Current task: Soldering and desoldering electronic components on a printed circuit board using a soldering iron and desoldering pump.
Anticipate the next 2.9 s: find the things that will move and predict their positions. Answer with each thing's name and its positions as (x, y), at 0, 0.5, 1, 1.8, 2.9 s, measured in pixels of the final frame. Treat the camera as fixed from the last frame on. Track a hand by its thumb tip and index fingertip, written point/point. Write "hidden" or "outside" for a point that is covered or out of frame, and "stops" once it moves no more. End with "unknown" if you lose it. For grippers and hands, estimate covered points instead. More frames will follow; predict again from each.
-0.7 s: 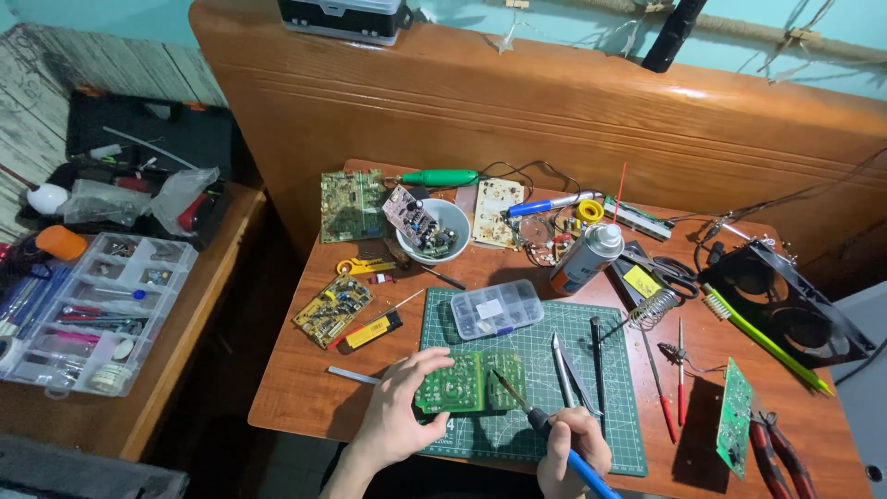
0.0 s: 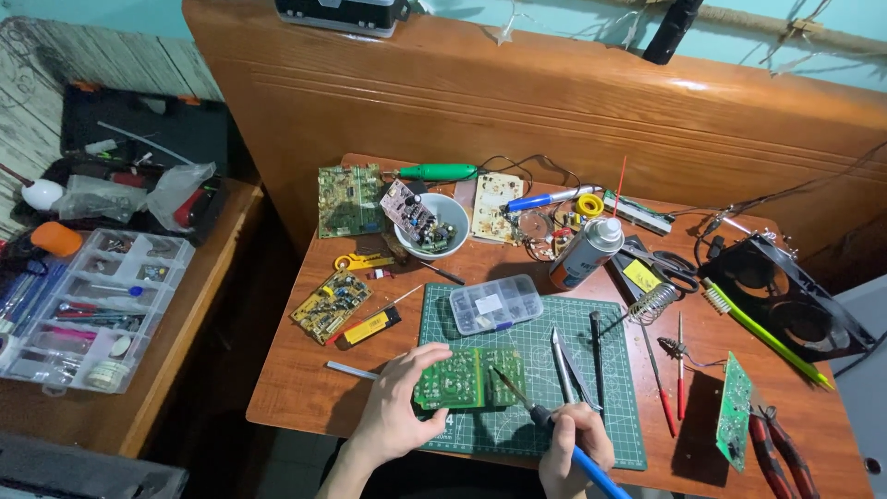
left hand: (446, 408)/(450, 353) (443, 410)/(453, 373) stops
right hand: (569, 413)/(555, 422) (568, 418)/(558, 428) (569, 423)/(558, 432) (554, 433)/(542, 435) (555, 431)/(543, 437)

